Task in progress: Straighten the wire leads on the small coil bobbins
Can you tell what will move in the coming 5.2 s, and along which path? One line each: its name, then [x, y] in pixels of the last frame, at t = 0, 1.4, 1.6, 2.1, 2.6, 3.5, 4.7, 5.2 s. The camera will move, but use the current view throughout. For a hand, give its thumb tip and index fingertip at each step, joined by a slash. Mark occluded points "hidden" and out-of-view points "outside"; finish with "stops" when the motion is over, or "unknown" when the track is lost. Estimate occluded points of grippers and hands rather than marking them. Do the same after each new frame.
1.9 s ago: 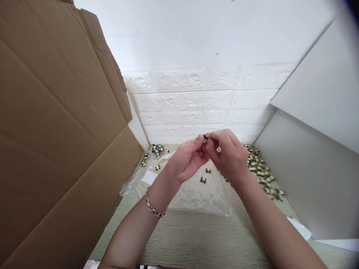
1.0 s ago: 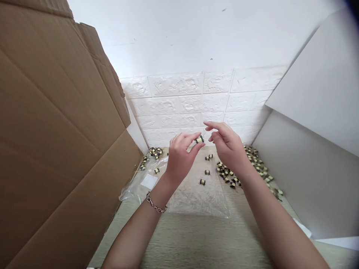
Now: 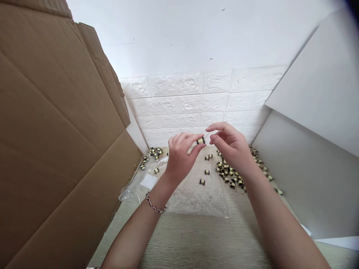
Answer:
left hand: [205, 144]/[204, 137] [200, 142]/[200, 135] [205, 146]/[206, 139] [208, 148]/[207, 142] [209, 147]/[208, 140] [202, 141]/[208, 147] [201, 154]/[198, 157] [201, 146]/[199, 141]
right hand: [212, 136]/[207, 132] [215, 132]/[215, 134] [207, 136]/[215, 144] [211, 136]/[221, 150] [214, 132]/[216, 148] [210, 135]/[212, 147] [197, 151]/[204, 157] [201, 139]/[207, 148]

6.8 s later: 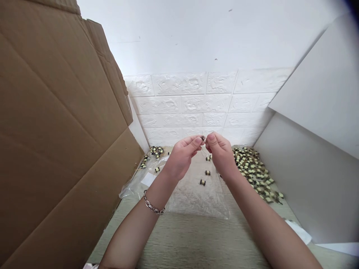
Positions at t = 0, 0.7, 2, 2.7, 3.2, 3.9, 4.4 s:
small yellow and black coil bobbin with wire leads: [202, 139] [209, 150] [208, 144] [208, 142] [204, 141] stops
left hand: [202, 138]/[207, 140] [208, 148]/[213, 153] [212, 149]/[216, 142] [210, 145]/[211, 139] [202, 138]/[206, 143] [203, 139]/[210, 140] [204, 139]/[210, 142]
right hand: [209, 134]/[209, 148] [209, 138]/[213, 151] [218, 134]/[223, 151] [217, 134]/[221, 150] [208, 140]/[212, 149] [213, 141]/[208, 142] [214, 141]/[207, 143]

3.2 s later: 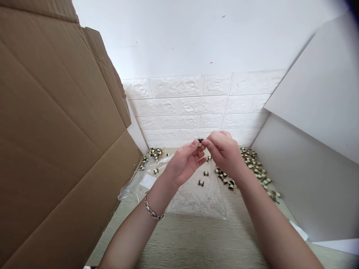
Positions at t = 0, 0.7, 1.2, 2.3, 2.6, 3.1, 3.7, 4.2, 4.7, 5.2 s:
left hand: [198, 140]/[202, 144] [199, 141]/[205, 142] [200, 140]/[205, 144] [196, 138]/[200, 144] [196, 140]/[201, 145] [201, 143]/[199, 135] [202, 143]/[202, 137] [202, 143]/[208, 147] [200, 144]/[204, 150] [198, 141]/[201, 145]
right hand: [204, 141]/[208, 150] [208, 143]/[204, 143] [209, 142]/[203, 144] [208, 143]/[204, 145] [208, 143]/[204, 146] [206, 145]/[209, 146] [206, 137]/[210, 147] [208, 138]/[215, 149] [204, 139]/[209, 150] [203, 138]/[209, 149]

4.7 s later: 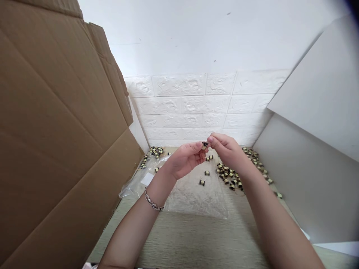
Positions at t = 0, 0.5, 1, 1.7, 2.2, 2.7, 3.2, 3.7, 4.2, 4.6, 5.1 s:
small yellow and black coil bobbin with wire leads: [205, 145] [203, 142] [202, 139] [199, 146] [199, 141] [198, 139] [200, 139] [202, 142] [202, 143] [205, 140] [202, 145]
left hand: [204, 143]/[207, 149] [201, 140]/[204, 144] [197, 138]/[201, 135] [210, 152]/[197, 131] [205, 147]/[198, 140] [203, 143]/[203, 136] [204, 140]/[203, 139] [202, 140]/[207, 145] [202, 140]/[206, 145] [209, 145]/[203, 135] [209, 149]/[204, 133]

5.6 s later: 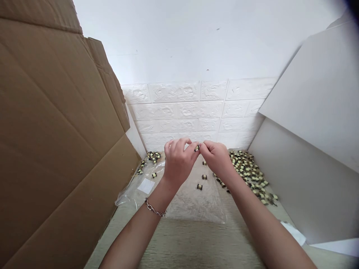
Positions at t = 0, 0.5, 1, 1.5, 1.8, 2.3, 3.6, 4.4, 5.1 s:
small yellow and black coil bobbin with wire leads: [197, 148] [195, 146] [194, 148] [196, 147] [197, 146] [198, 148] [200, 150] [202, 156] [197, 148]
left hand: [199, 151]/[197, 144] [197, 149]/[195, 142] [196, 150]/[194, 144] [200, 151]/[197, 142] [201, 151]/[201, 142] [196, 144]/[204, 148] [194, 145]/[204, 150] [198, 150]/[208, 157] [205, 152]/[201, 144]
right hand: [202, 145]/[210, 155] [200, 143]/[206, 155] [200, 149]/[206, 160] [203, 146]/[215, 157] [205, 146]/[217, 158] [203, 149]/[214, 162] [212, 147]/[207, 149] [210, 148]/[211, 153] [209, 150]/[208, 153]

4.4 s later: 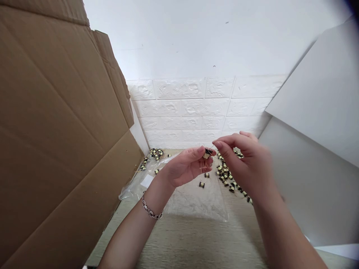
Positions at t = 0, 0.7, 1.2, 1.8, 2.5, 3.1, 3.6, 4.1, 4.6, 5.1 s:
small yellow and black coil bobbin with wire leads: [208, 153] [203, 145] [204, 142] [204, 148] [201, 146] [200, 143] [199, 140] [202, 143] [202, 145] [202, 147]
left hand: [204, 147]/[213, 154] [211, 149]/[207, 140] [204, 142]/[207, 142] [203, 143]/[207, 150] [195, 138]/[205, 148] [207, 148]/[195, 134] [203, 144]/[201, 136] [203, 143]/[205, 142] [206, 144]/[206, 142] [201, 142]/[207, 149]
right hand: [217, 145]/[217, 150] [215, 147]/[213, 150] [214, 144]/[210, 146] [217, 146]/[213, 149] [211, 144]/[208, 147] [210, 143]/[209, 147] [209, 143]/[206, 146] [208, 146]/[203, 145] [208, 145]/[205, 147] [209, 147]/[205, 149]

